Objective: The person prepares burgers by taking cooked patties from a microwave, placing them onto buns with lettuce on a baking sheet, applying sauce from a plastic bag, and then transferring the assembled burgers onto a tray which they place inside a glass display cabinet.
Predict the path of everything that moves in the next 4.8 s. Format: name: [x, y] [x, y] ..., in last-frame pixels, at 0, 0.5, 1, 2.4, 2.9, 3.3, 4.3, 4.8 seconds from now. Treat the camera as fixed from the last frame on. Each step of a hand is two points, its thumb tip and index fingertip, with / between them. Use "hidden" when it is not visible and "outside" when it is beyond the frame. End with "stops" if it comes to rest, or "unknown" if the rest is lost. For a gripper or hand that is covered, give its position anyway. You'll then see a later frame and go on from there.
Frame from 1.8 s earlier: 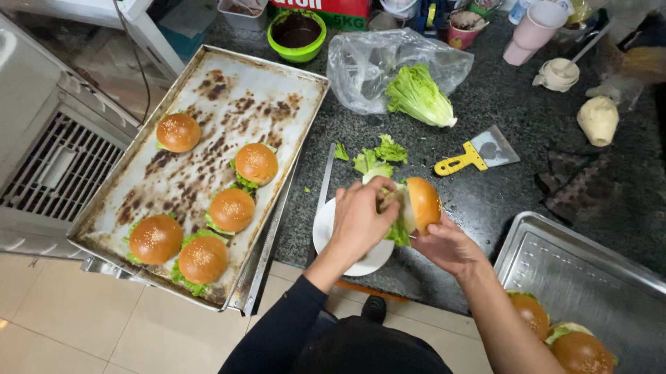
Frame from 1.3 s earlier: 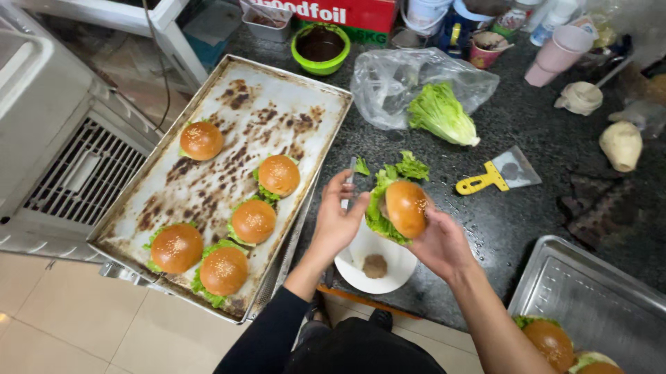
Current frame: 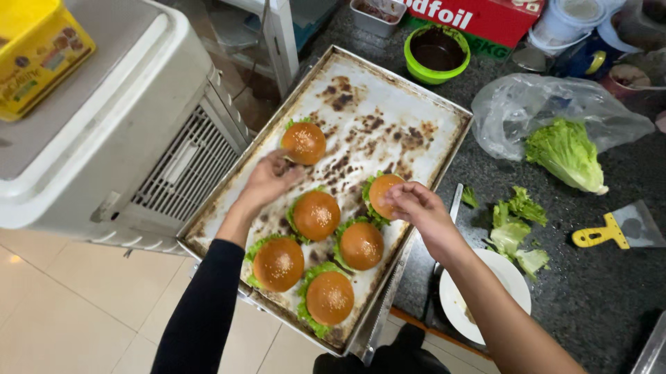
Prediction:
sesame bun burger with lettuce: [303, 142] [304, 155] [347, 172] [503, 282] [457, 274] [423, 252] [299, 162] [291, 149]
small brown cooked patty: [469, 314] [469, 314] [469, 314] [433, 287] hidden hidden hidden hidden
left hand: [301, 170]/[285, 150] [298, 137]/[282, 145] [343, 160]/[322, 149] [435, 284]/[427, 262] [436, 276]/[430, 251] [420, 249]/[382, 221] [305, 152]/[288, 135] [293, 144]/[291, 130]
right hand: [397, 192]/[392, 193] [414, 194]/[407, 195] [402, 210]/[412, 182] [523, 309]/[509, 285] [481, 308]/[454, 255] [446, 276]/[445, 228] [426, 227]/[432, 207] [455, 238]/[452, 226]

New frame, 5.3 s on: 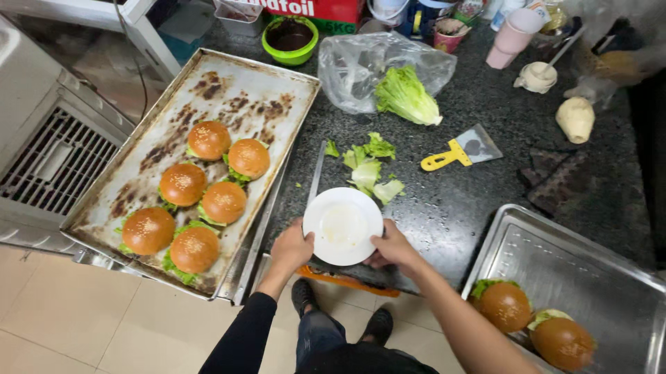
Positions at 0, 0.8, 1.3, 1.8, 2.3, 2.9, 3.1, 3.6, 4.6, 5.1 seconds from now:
round white plate: [342, 225] [369, 2] outside outside outside outside outside outside outside hidden
dark wiping cloth: [558, 180] [558, 180] [558, 180] [558, 180] [528, 160] [498, 144] [502, 166] [539, 175] stops
plastic piping bag of cream-colored sauce: [575, 118] [575, 118] [575, 118] [575, 118] [575, 118] [575, 118] [575, 118] [575, 118] [473, 74] [299, 150]
left hand: [312, 234]/[303, 220] [317, 5]/outside outside outside [443, 92]/[449, 89] [481, 171]/[490, 159] [484, 181]/[496, 174] [478, 129]/[482, 116] [455, 83]/[473, 91] [256, 108]/[275, 132]
right hand: [374, 238]/[375, 226] [418, 8]/[417, 4] outside [446, 75]/[441, 70] [508, 183]/[534, 171] [505, 158]/[488, 151] [517, 168]/[495, 165] [529, 142]/[560, 141] [472, 109]/[440, 119] [333, 174]/[321, 155]

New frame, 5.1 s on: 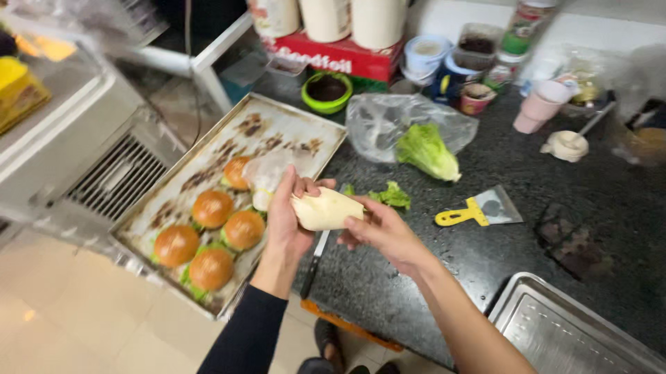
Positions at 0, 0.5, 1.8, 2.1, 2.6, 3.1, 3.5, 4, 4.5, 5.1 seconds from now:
sesame bun burger with lettuce: [175, 245] [175, 245] [175, 245] [175, 245] [204, 211] [191, 212] [166, 213] [158, 215] [163, 216] [167, 211]
plastic piping bag of cream-colored sauce: [321, 209] [186, 220] outside [16, 217] [31, 213] outside outside outside outside [18, 208]
left hand: [289, 167]/[303, 185] [181, 185]/[202, 200] [25, 200]/[42, 219] [27, 204]/[44, 221] [65, 201]/[80, 219] [37, 195]/[57, 215] [65, 173]/[92, 200] [64, 171]/[89, 195] [53, 179]/[71, 206] [43, 193]/[54, 211]
right hand: [348, 222]/[339, 204] [257, 229]/[254, 208] [168, 217]/[174, 217] [212, 231]/[243, 207] [228, 238]/[250, 193] [230, 233]/[252, 199] [236, 225]/[241, 207] [233, 229]/[234, 213] [239, 233]/[239, 213] [242, 208]/[247, 205]

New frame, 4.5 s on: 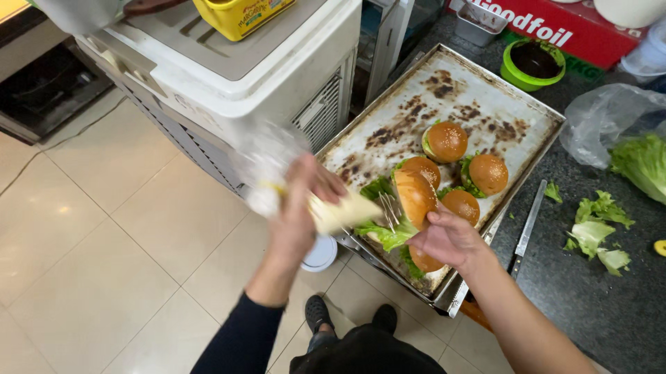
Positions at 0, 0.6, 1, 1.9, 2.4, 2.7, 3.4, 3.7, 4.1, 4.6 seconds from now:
sesame bun burger with lettuce: [420, 170] [420, 170] [420, 170] [373, 160] [392, 169] [399, 190] [396, 205] [398, 206] [403, 202] [415, 154]
sesame bun burger with lettuce: [405, 204] [381, 191] [343, 188] [335, 208] stops
plastic piping bag of cream-colored sauce: [331, 208] [280, 189] [277, 189] [274, 193] [270, 188] [308, 173] [332, 210] [327, 208] [319, 202] [293, 178]
left hand: [305, 152]/[317, 186] [227, 154]/[243, 178] [220, 157]/[236, 180] [219, 159]/[235, 181] [211, 149]/[231, 173] [259, 125]/[283, 157] [308, 133]/[327, 178] [295, 132]/[311, 170] [286, 140]/[301, 178] [234, 141]/[253, 164]
right hand: [431, 217]/[408, 190] [411, 184]/[399, 177] [353, 182]/[365, 178] [364, 184]/[396, 143] [402, 184]/[412, 149] [429, 208]/[416, 169] [425, 227]/[409, 180] [427, 227]/[409, 181] [427, 225]/[408, 180] [443, 156]/[436, 138]

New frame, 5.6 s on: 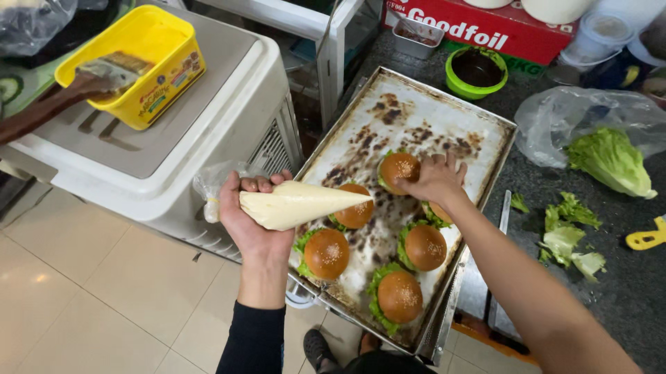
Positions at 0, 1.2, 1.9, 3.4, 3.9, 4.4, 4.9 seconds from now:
sesame bun burger with lettuce: [399, 172] [470, 236] [529, 255] [505, 140] [414, 128] [427, 151] [427, 151]
sesame bun burger with lettuce: [439, 212] [439, 212] [439, 212] [439, 212] [439, 212] [439, 212] [449, 193]
plastic piping bag of cream-colored sauce: [289, 204] [327, 196] [413, 221] [314, 193] [316, 187] [332, 180] [337, 191]
left hand: [231, 174]/[249, 198] [262, 147]/[287, 174] [386, 155]/[404, 198] [258, 164]/[277, 181] [265, 165]/[283, 176] [283, 150]/[301, 163] [286, 158]/[306, 174]
right hand: [396, 185]/[424, 161] [458, 232]/[451, 175] [492, 246]/[447, 213] [466, 167]/[445, 149] [391, 151]/[405, 140] [448, 191]/[472, 174] [434, 209]/[468, 172]

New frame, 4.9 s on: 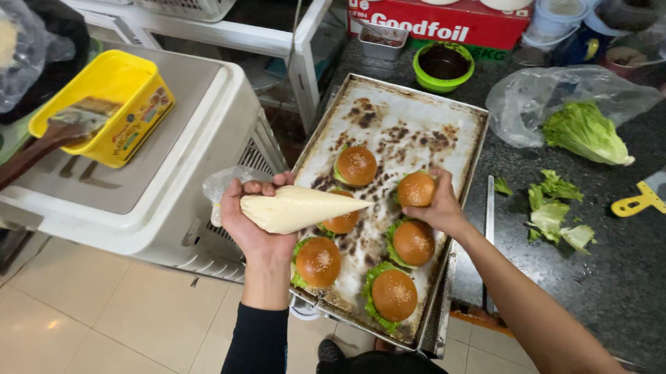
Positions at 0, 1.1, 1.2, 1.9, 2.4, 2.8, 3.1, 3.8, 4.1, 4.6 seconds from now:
sesame bun burger with lettuce: [415, 191] [418, 244] [421, 243] [420, 252] [421, 245] [429, 199] [412, 173] [391, 178] stops
sesame bun burger with lettuce: [413, 242] [413, 242] [413, 242] [413, 242] [413, 242] [413, 242] [413, 242] [413, 242] [393, 233] [414, 211]
plastic piping bag of cream-colored sauce: [289, 209] [365, 213] [372, 216] [339, 217] [341, 236] [306, 202] [292, 207] [285, 199] [293, 202] [283, 207]
left hand: [232, 182]/[253, 196] [325, 161]/[356, 195] [340, 166]/[369, 201] [308, 163]/[337, 201] [302, 183]/[325, 219] [250, 174]/[269, 188] [236, 181]/[254, 196] [229, 171]/[249, 187] [239, 173]/[257, 187] [222, 175]/[245, 192]
right hand: [403, 209]/[433, 168] [473, 245]/[444, 185] [471, 247]/[444, 187] [455, 254]/[428, 195] [447, 247]/[422, 193] [460, 188]/[428, 176] [420, 169]/[430, 154] [404, 224]/[410, 207] [387, 252]/[412, 215] [410, 230]/[426, 183]

